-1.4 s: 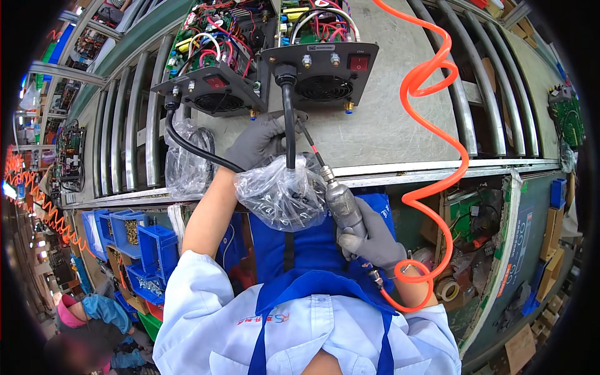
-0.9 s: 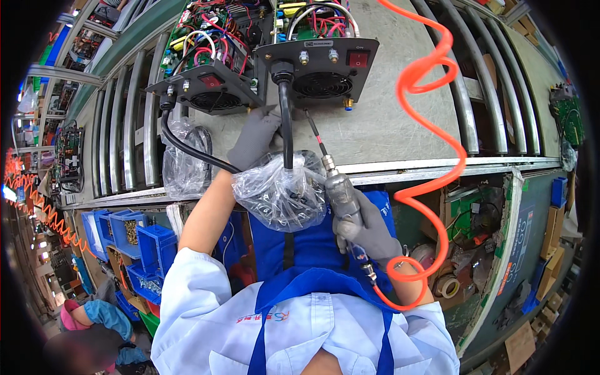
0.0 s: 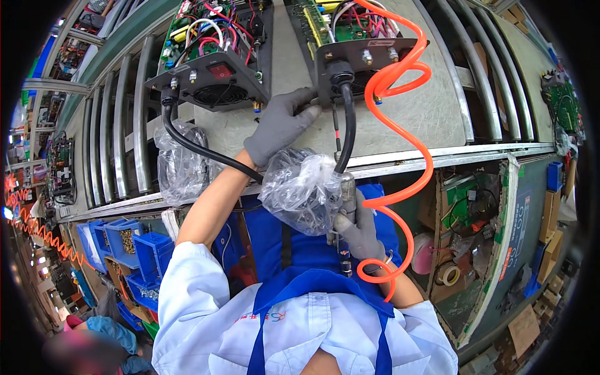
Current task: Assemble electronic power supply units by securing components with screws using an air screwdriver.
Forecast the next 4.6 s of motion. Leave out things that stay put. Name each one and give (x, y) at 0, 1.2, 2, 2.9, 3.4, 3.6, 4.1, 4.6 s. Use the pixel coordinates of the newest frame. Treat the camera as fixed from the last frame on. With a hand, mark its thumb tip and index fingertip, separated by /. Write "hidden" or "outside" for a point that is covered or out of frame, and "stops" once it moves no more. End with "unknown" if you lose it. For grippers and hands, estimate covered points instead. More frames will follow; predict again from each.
silver air screwdriver with orange hose: (346, 204) (407, 215) (402, 199) (404, 196) (406, 196) (401, 196) (449, 191) (338, 240)
open power supply unit with black panel: (354, 49) (337, 48) (337, 48) (355, 34) (363, 29) stops
coiled power cord in plastic bag: (302, 190) (354, 178) stops
left hand: (315, 111)/(317, 95) (355, 251)/(357, 235) (363, 98)/(369, 111) (368, 85)/(373, 96) (350, 70)/(356, 81) (346, 70)/(352, 78) (278, 142)/(283, 136) (163, 318)/(155, 308)
right hand: (334, 221)/(336, 191) (421, 282)/(372, 196) (398, 236)/(393, 195) (417, 222)/(394, 192) (436, 211)/(382, 189) (431, 211)/(381, 191) (448, 200)/(420, 199) (348, 240)/(282, 241)

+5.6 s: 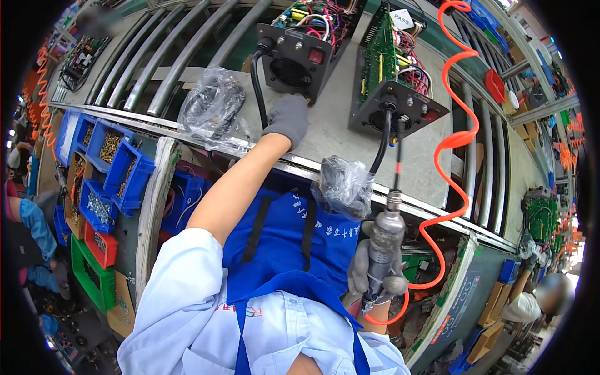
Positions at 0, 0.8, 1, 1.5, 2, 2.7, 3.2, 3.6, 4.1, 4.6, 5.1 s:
silver air screwdriver with orange hose: (385, 239) (350, 231) (348, 232) (353, 233) (358, 233) (368, 237) (389, 225) (381, 212) (385, 209) (385, 209) (378, 206)
left hand: (301, 113)/(297, 109) (319, 108)/(328, 98) (317, 107)/(330, 102) (330, 107)/(335, 92) (336, 108)/(341, 94) (338, 108)/(342, 90) (361, 111)/(354, 96) (373, 115)/(368, 101) (373, 113)/(369, 103) (378, 114)/(369, 105) (379, 117)/(370, 105)
right hand: (394, 283)/(366, 220) (341, 274)/(342, 222) (340, 277)/(341, 225) unknown

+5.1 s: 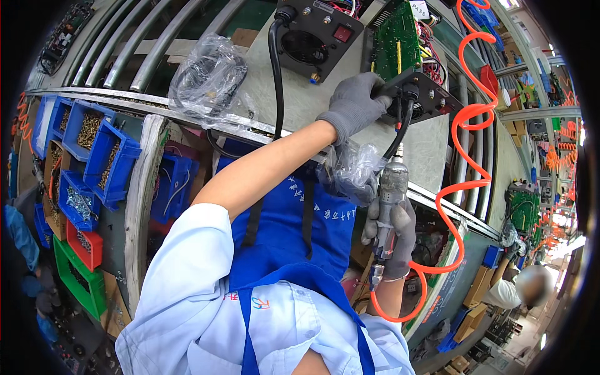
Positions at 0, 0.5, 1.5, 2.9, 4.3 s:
silver air screwdriver with orange hose: (391, 192) (389, 191) (425, 259) hidden hidden
open power supply unit with black panel: (411, 70) (407, 70) (455, 90) (405, 93) hidden
open power supply unit with black panel: (317, 36) (317, 36) (317, 36) (312, 29) (182, 2)
coiled power cord in plastic bag: (209, 80) (209, 80) outside (403, 31) (403, 31)
grey conveyor pallet board: (309, 103) (309, 103) (309, 103) (334, 122) (265, 79)
left hand: (390, 101)/(379, 88) (382, 105)/(376, 85) (296, 12)/outside (258, 44)/(283, 40) (267, 29)/(271, 14)
right hand: (401, 206)/(381, 198) (404, 205)/(380, 194) (449, 246)/(439, 242) (439, 151)/(454, 139) (294, 74)/(309, 56)

